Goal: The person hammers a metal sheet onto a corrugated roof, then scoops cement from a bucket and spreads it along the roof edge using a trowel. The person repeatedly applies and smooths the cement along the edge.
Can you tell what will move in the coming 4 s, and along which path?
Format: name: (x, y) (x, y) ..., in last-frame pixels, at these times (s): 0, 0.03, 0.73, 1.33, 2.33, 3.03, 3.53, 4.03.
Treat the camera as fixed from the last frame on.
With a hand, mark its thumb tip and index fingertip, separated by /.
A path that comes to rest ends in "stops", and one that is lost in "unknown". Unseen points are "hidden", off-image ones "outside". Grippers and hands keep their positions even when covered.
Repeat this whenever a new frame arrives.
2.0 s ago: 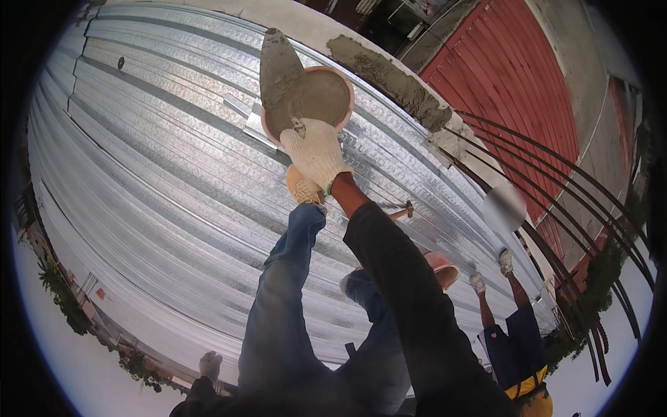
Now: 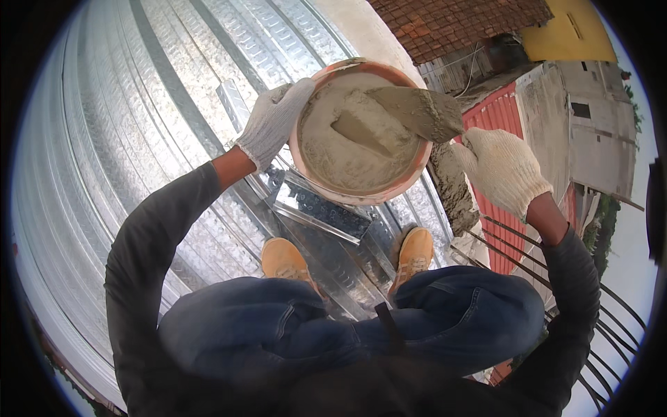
pink cement bucket: (361, 131) (364, 131) (352, 129) (331, 133) (315, 137) (378, 129) (354, 128) (329, 124)
trowel with wooden handle: (446, 125) (440, 131) (421, 163) (441, 120) (441, 146) (462, 129) (417, 169) (498, 211)
left hand: (308, 79)/(316, 97) (310, 79)/(317, 96) (286, 82)/(291, 89) (264, 86)/(272, 99) (252, 91)/(255, 100) (331, 87)/(321, 103) (300, 77)/(294, 83) (271, 73)/(272, 80)
right hand: (456, 147)/(475, 152) (447, 150)/(465, 156) (437, 179)/(432, 208) (442, 131)/(444, 137) (458, 157)/(460, 162) (468, 163)/(475, 159) (433, 190)/(426, 197) (498, 234)/(500, 241)

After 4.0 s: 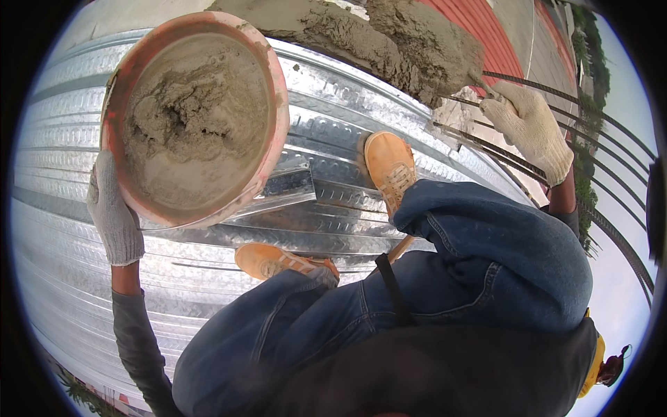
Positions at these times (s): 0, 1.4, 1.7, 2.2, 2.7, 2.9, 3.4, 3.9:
pink cement bucket: (195, 121) (183, 129) (181, 131) (173, 139) (188, 125) (210, 108) (221, 109) (188, 126)
trowel with wooden handle: (464, 69) (384, 75) (347, 54) (323, 47) (404, 56) (378, 14) (278, 119) (392, 85)
left hand: (104, 160)/(118, 150) (102, 163)/(118, 159) (103, 163)/(118, 160) (102, 166)/(114, 159) (104, 160)/(118, 153) (113, 140)/(126, 142) (131, 143)/(144, 157) (108, 164)/(121, 163)
right hand: (480, 102)/(488, 107) (385, 82)/(379, 102) (348, 62)/(339, 85) (326, 59)/(334, 77) (406, 73)/(410, 78) (407, 74)/(413, 58) (309, 138)/(328, 123) (422, 123)/(426, 128)

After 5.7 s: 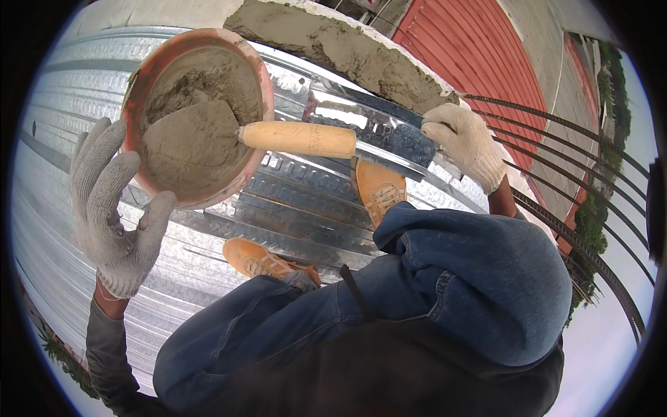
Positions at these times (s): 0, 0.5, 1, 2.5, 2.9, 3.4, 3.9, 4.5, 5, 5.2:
small shiny metal sheet: (369, 133) (394, 93) (399, 97) (389, 102) (394, 103) (394, 100) (395, 97) (389, 105) stops
left hand: (155, 196)/(131, 160) (392, 144)/(397, 130) (371, 107)/(376, 92) (371, 117)/(370, 115) (373, 113)/(382, 99) (378, 113)/(382, 98) (381, 111)/(381, 98) (354, 110)/(355, 92) (365, 114)/(361, 110) (372, 110)/(368, 103)
right hand: (424, 129)/(423, 125) (435, 103)/(434, 99) (439, 105)/(439, 101) (414, 122)/(419, 106) (401, 132)/(403, 114) (401, 133)/(402, 118) (394, 123)/(395, 111) (376, 146)/(375, 134) (387, 151)/(387, 144) (397, 159)/(395, 153)

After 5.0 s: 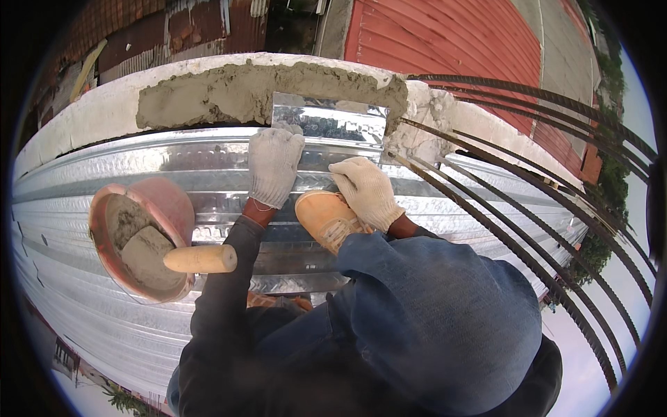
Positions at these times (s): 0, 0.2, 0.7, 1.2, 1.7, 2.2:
left hand: (299, 145)/(295, 142) (302, 142)/(296, 135) (274, 150)/(268, 145) (274, 148)/(270, 146) (274, 144)/(272, 143) (285, 140)/(279, 140)
right hand: (335, 178)/(334, 168) (350, 181)/(348, 173) (341, 170)/(340, 155) (335, 161)/(330, 147) (339, 150)/(333, 139) (343, 145)/(341, 132)

